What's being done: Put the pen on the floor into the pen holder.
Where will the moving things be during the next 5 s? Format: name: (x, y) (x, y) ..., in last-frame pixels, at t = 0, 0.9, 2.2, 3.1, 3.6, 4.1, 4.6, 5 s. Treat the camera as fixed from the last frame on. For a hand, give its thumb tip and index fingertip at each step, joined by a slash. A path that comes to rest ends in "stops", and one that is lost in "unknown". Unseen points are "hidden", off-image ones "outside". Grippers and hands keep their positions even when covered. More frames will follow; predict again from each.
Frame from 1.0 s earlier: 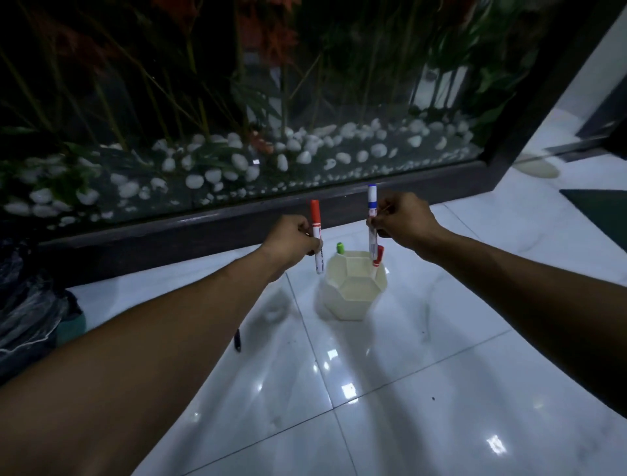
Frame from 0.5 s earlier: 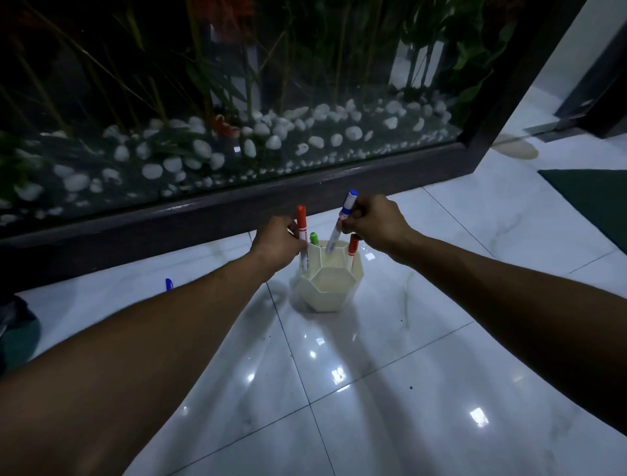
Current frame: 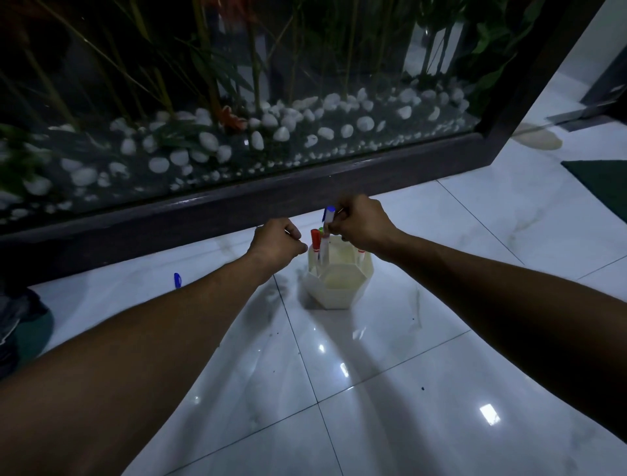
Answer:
red-capped white marker: (316, 247) (316, 247) (316, 247) (316, 247) (314, 246) (309, 244) (265, 210) hidden
blue-capped white marker: (326, 234) (311, 252) (311, 252) (311, 252) (309, 253) (304, 252) (258, 216) hidden
blue ballpoint pen: (177, 282) (177, 282) (304, 230) (325, 279) (322, 278) (319, 276) (276, 244) hidden
black pen: (215, 325) (215, 325) (347, 222) (330, 280) (328, 279) (324, 278) (284, 245) hidden
cream hexagonal pen holder: (338, 276) (338, 276) (338, 276) (338, 276) (338, 270) (334, 266) (297, 227) hidden
left hand: (305, 248)/(298, 239) (177, 295)/(159, 294) (311, 245)/(305, 241) (299, 246)/(299, 243) (320, 291)/(309, 250) (317, 291)/(304, 248) (280, 266)/(263, 214) unknown
right hand: (328, 226)/(329, 219) (202, 286)/(213, 277) (352, 221)/(355, 222) (389, 232)/(393, 229) (354, 298)/(355, 246) (349, 293)/(351, 243) (317, 262)/(319, 202) unknown

